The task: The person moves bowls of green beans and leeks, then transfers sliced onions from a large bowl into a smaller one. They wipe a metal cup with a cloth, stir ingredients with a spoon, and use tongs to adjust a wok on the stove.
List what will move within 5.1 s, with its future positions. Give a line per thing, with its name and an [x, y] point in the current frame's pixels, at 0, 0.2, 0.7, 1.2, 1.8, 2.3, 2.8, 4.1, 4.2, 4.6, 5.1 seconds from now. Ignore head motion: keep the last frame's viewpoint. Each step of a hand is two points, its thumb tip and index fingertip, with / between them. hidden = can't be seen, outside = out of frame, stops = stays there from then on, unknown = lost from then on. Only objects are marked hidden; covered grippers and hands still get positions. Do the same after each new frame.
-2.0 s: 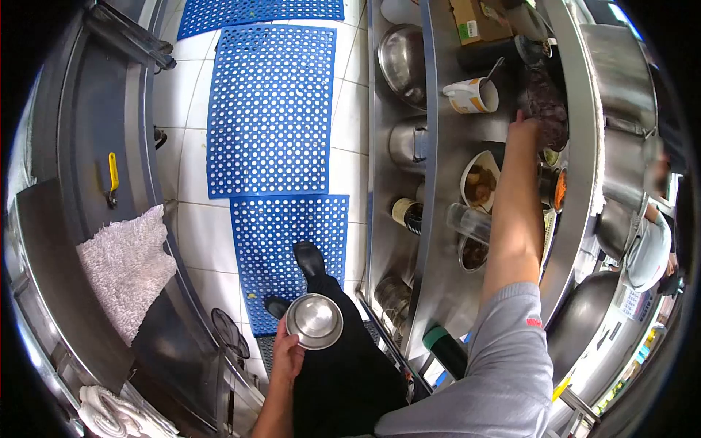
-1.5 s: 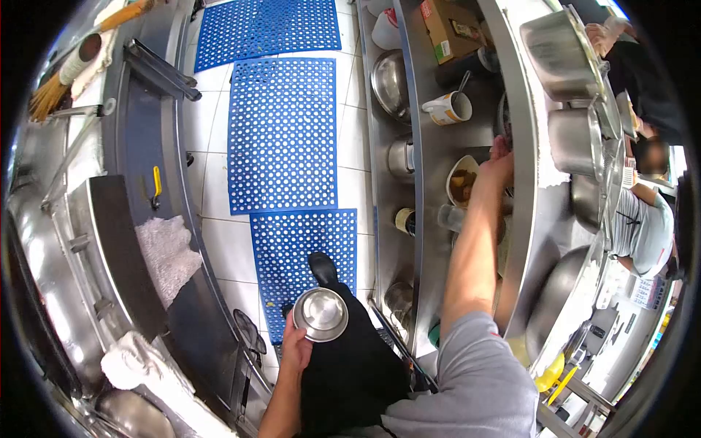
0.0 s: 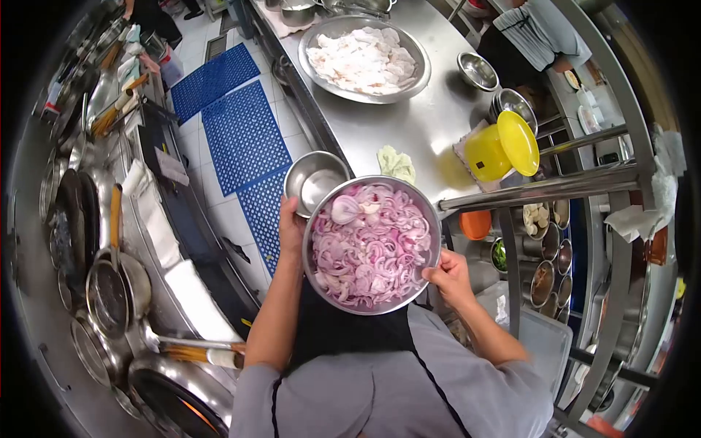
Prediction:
small steel cup: [317, 182] [341, 181] [417, 154] [434, 162] [434, 162] [434, 162] [442, 157] [472, 215] stops
large steel bowl of sliced onions: [371, 245] [410, 255] [431, 269] [431, 271] [426, 268] [385, 253] [344, 253] [388, 258] [390, 260] [399, 262] [382, 256]
pale green cloth: [396, 164] [396, 164] [396, 164] [376, 209] [341, 175] hidden hidden hidden hidden hidden hidden
left hand: [294, 199]/[306, 187] [333, 204]/[330, 186] [412, 153]/[403, 152] [368, 208]/[363, 207] [340, 168]/[335, 170] [353, 298]/[348, 258] [344, 307]/[334, 277] [392, 309]/[364, 269] [394, 310]/[363, 270] [400, 313]/[367, 270] [380, 307]/[363, 267]
right hand: [423, 273]/[422, 265] [455, 278]/[460, 280] [466, 290]/[468, 291] [464, 295]/[462, 287] [450, 290]/[448, 277] [430, 266]/[427, 262] [446, 188]/[446, 175] [405, 238]/[391, 224] [395, 235]/[389, 214] [389, 233]/[379, 213] [412, 255]/[378, 238]

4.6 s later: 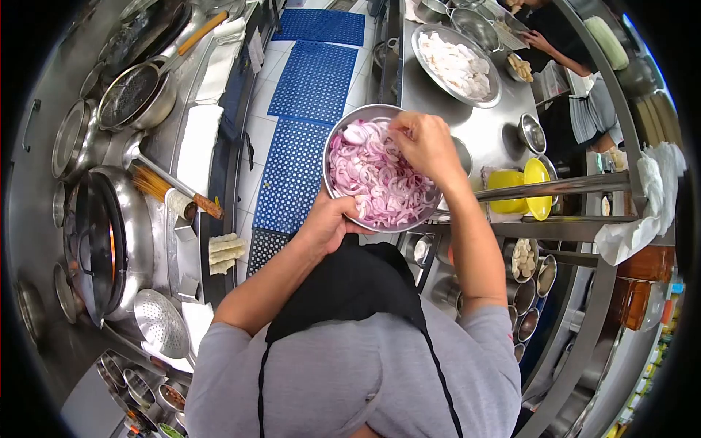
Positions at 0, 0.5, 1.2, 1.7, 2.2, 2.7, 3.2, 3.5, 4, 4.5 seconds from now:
large steel bowl of sliced onions: [382, 169] [371, 158] [380, 156] [392, 144] [384, 150] [385, 160] [385, 158] [396, 157] [399, 147] [383, 150]
handful of sliced onions: hidden hidden [396, 139] [472, 124] [451, 162] [451, 162] [451, 162] hidden hidden hidden
handful of sliced onions: hidden hidden hidden hidden hidden hidden hidden [413, 146] [476, 131] [448, 151]
left hand: [356, 210]/[352, 168] [343, 197]/[350, 166] [355, 192]/[364, 170] [365, 178]/[377, 163] [354, 185]/[358, 155] [358, 196]/[360, 162] [353, 192]/[368, 177] [368, 189]/[376, 164] [370, 178]/[381, 163] [354, 185]/[362, 163]
right hand: [388, 136]/[389, 120] [395, 183]/[377, 145] [396, 147]/[392, 126] [466, 128]/[466, 111] [449, 148]/[450, 135] [404, 179]/[394, 146] [401, 180]/[381, 154] [415, 160]/[406, 141] [472, 137]/[479, 125] [454, 157]/[448, 141]

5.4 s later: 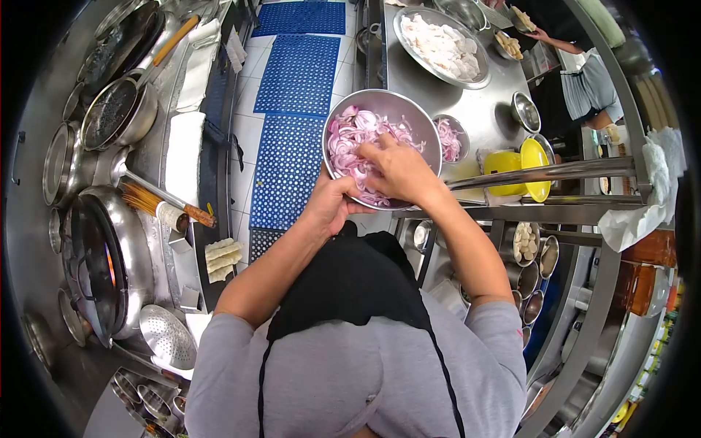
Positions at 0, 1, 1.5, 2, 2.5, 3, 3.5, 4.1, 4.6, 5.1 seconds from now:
large steel bowl of sliced onions: [382, 150] [383, 155] [397, 143] [371, 143] [367, 148] [364, 149] [341, 151] [268, 158] [245, 108] [268, 56]
handful of sliced onions: hidden [393, 158] [462, 112] [438, 133] [446, 138] hidden hidden hidden hidden hidden
left hand: [355, 188]/[352, 153] [354, 193]/[357, 164] [365, 180]/[364, 149] [343, 182]/[352, 163] [336, 189]/[344, 165] [333, 189]/[342, 166] [317, 191]/[327, 169] [262, 195]/[263, 167] [249, 154]/[236, 129] [255, 91]/[258, 84]
right hand: [376, 175]/[367, 151] [398, 169]/[385, 152] [454, 124]/[458, 110] [445, 142]/[442, 124] [455, 128]/[458, 126] [429, 130]/[447, 113] [451, 132]/[452, 128] [433, 130]/[439, 121] [324, 91]/[312, 91] [313, 70]/[309, 70]

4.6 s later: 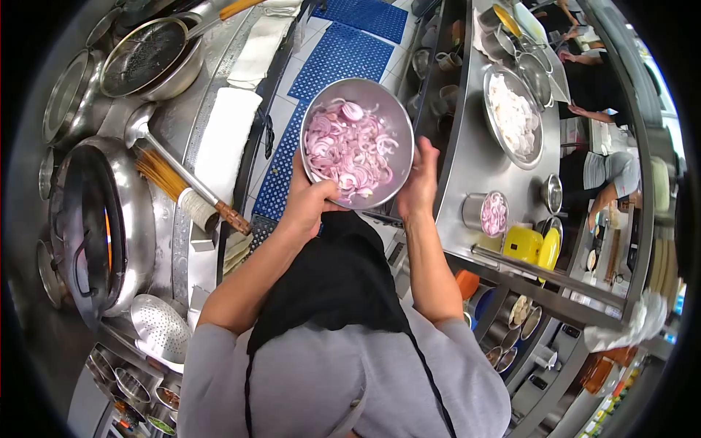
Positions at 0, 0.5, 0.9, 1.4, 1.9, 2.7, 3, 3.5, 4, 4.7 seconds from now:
large steel bowl of sliced onions: [357, 143] [371, 71] [395, 55] [457, 54] [479, 67] [478, 76] [477, 76] [469, 62] hidden hidden
left hand: [336, 190]/[316, 145] [344, 104]/[340, 90] [349, 84]/[336, 77] [318, 129]/[317, 135] [323, 120]/[324, 125] [352, 75]/[353, 78] outside/[420, 10] outside [365, 114]/[364, 110] [483, 207]/[472, 203]
right hand: [426, 146]/[405, 132] [403, 102]/[395, 97] [411, 88]/[408, 84] [452, 69]/[450, 65] [478, 78]/[476, 75] [479, 82]/[478, 83] [476, 79]/[473, 80] [458, 75]/[454, 75] [370, 109]/[365, 108] [482, 216]/[503, 203]

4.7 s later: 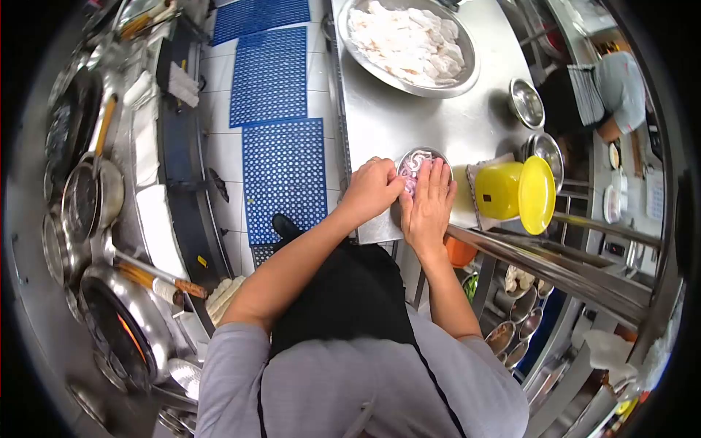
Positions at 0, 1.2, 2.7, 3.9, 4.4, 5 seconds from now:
small steel cup: [422, 175] [221, 408] outside stops
left hand: [401, 181]/[388, 181] [224, 409]/[230, 410] outside [224, 392]/[221, 383] [216, 437]/[200, 436] [173, 303]/[185, 257]
right hand: [404, 192]/[429, 162] [217, 421]/[208, 421] [234, 353]/[235, 349] [285, 251]/[290, 246] [268, 242]/[273, 244] [203, 373]/[161, 332]

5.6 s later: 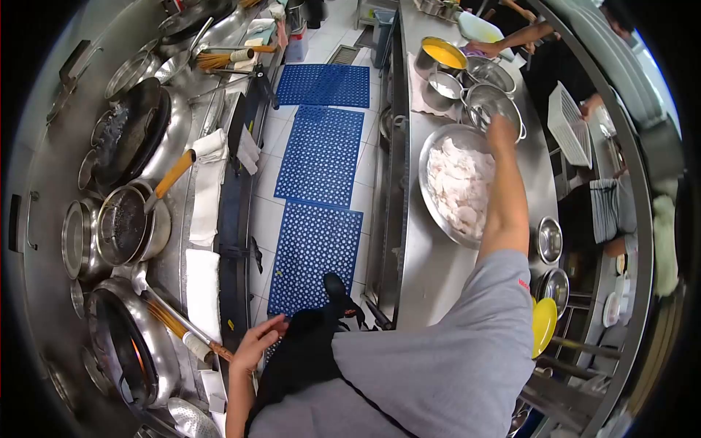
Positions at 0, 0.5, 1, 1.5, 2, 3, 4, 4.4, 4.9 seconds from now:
metal tongs: [485, 115] [489, 122] [143, 366] hidden hidden outside outside outside outside
black wok: [116, 353] [116, 353] [116, 353] [116, 353] [116, 353] [117, 360] [116, 385] [116, 385] [121, 395]
left hand: [276, 331]/[281, 317] [293, 339]/[293, 333] [291, 379]/[293, 370] [309, 425]/[311, 423] [307, 414]/[306, 410] [303, 408]/[302, 406] [302, 412]/[303, 409] [296, 410]/[296, 407] [319, 403]/[320, 400]
right hand: [492, 123]/[492, 123] [500, 129]/[502, 127] [205, 268]/[201, 248] [153, 411]/[148, 394] [152, 408]/[148, 394] [115, 348]/[121, 342] [102, 344]/[94, 318] [123, 359]/[116, 357] [129, 395]/[121, 390]

